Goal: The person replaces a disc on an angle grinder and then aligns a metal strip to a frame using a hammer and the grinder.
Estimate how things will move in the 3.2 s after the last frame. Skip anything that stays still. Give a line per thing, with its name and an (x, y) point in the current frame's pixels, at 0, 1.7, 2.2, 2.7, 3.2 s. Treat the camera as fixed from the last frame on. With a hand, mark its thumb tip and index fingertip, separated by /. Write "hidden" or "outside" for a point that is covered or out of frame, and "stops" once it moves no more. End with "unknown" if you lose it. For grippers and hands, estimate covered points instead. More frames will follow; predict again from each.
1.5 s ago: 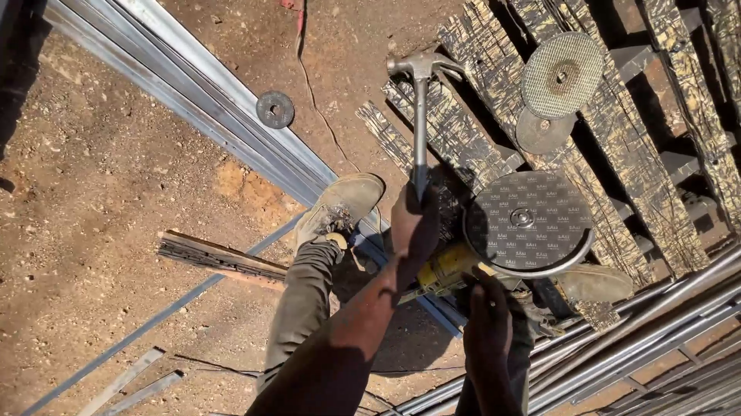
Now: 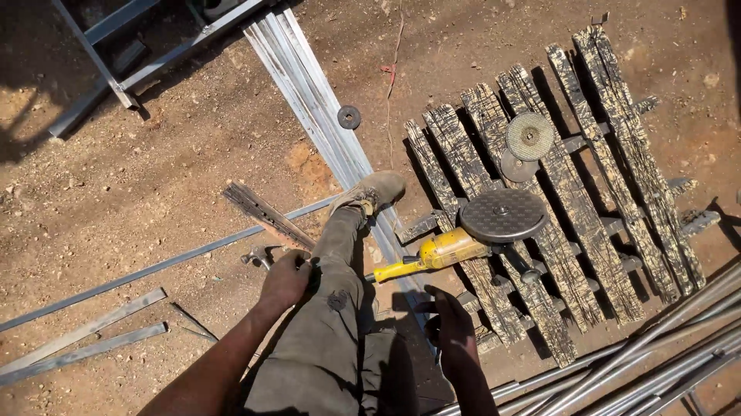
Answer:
steel claw hammer: (276, 262) (207, 309) (207, 309) hidden hidden
left hand: (305, 265)/(303, 258) outside outside outside outside
right hand: (439, 292)/(423, 286) outside outside unknown

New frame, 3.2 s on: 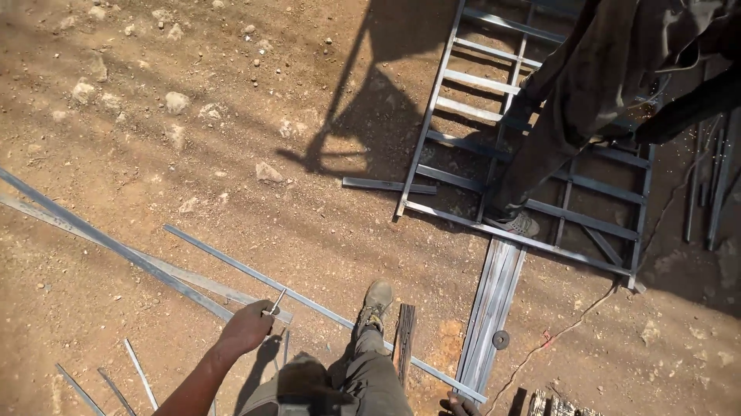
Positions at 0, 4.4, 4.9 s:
left hand: (266, 317)/(277, 313) outside outside

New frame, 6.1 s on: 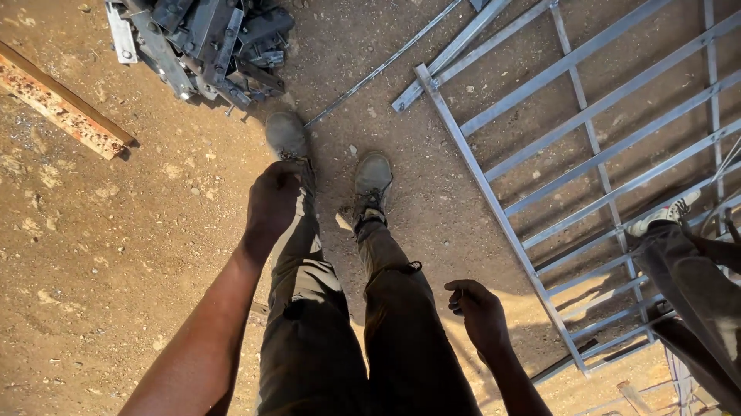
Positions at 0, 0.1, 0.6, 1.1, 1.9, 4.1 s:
left hand: (292, 184)/(301, 173) (311, 201)/(321, 193) (332, 254)/(338, 246) (305, 276)/(314, 268) (259, 280)/(260, 264) (229, 257)/(236, 249)
right hand: (465, 305)/(446, 290) (473, 305)/(453, 294) (475, 288)/(461, 288) (459, 302)/(446, 301) (402, 292)/(388, 287) (379, 167)/(377, 171)

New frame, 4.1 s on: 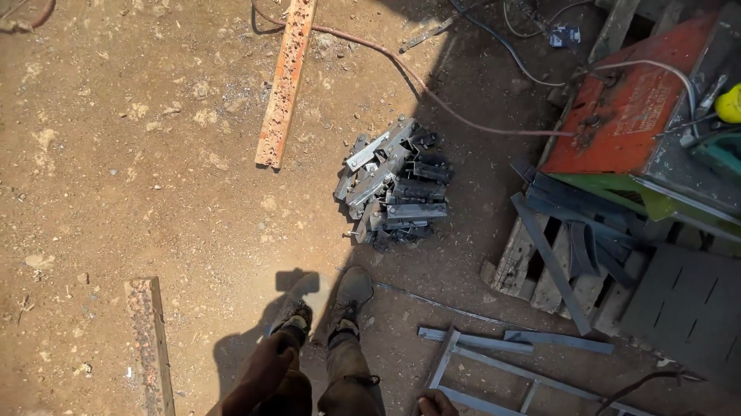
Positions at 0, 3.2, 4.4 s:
left hand: (292, 353)/(296, 348) (170, 328)/(181, 324) outside
right hand: (420, 398)/(415, 397) (372, 207)/(369, 207) (58, 377)/(78, 370)

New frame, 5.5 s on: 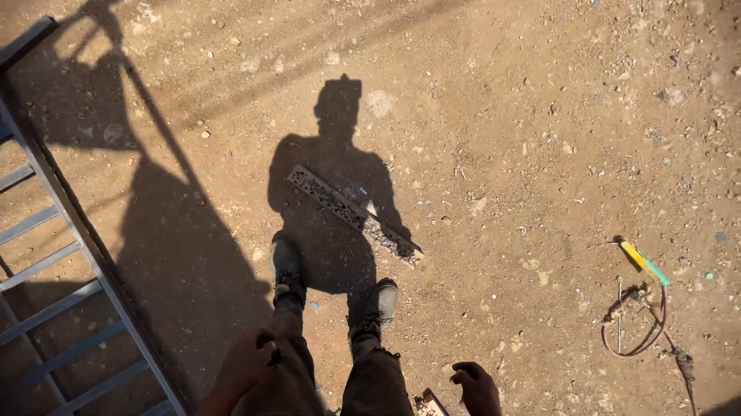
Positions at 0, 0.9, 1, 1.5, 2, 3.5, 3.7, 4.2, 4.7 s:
left hand: (271, 344)/(276, 342) (69, 273)/(90, 271) (64, 276)/(86, 274) (5, 255)/(27, 256) outside outside outside outside outside
right hand: (456, 377)/(451, 372) (293, 241)/(294, 238) (291, 232)/(291, 232) (235, 125)/(240, 130) outside outside outside outside outside

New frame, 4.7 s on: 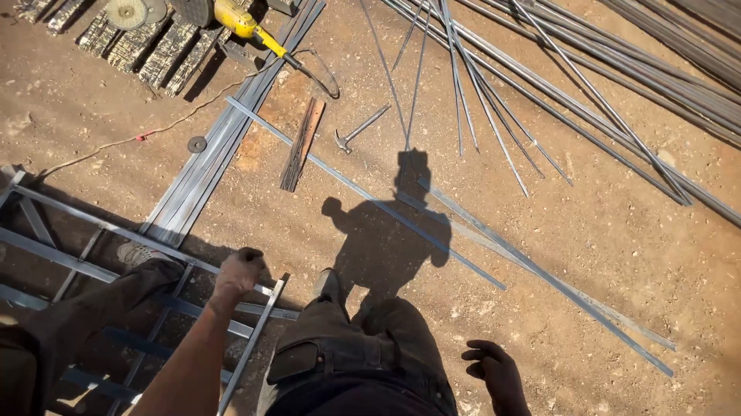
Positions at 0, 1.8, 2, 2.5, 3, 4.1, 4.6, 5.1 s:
scored reddish wooden block: (302, 144) (302, 144) (302, 144) (302, 144) (302, 144) (302, 144) (303, 124) (306, 139)
left hand: (258, 261)/(266, 256) outside outside unknown

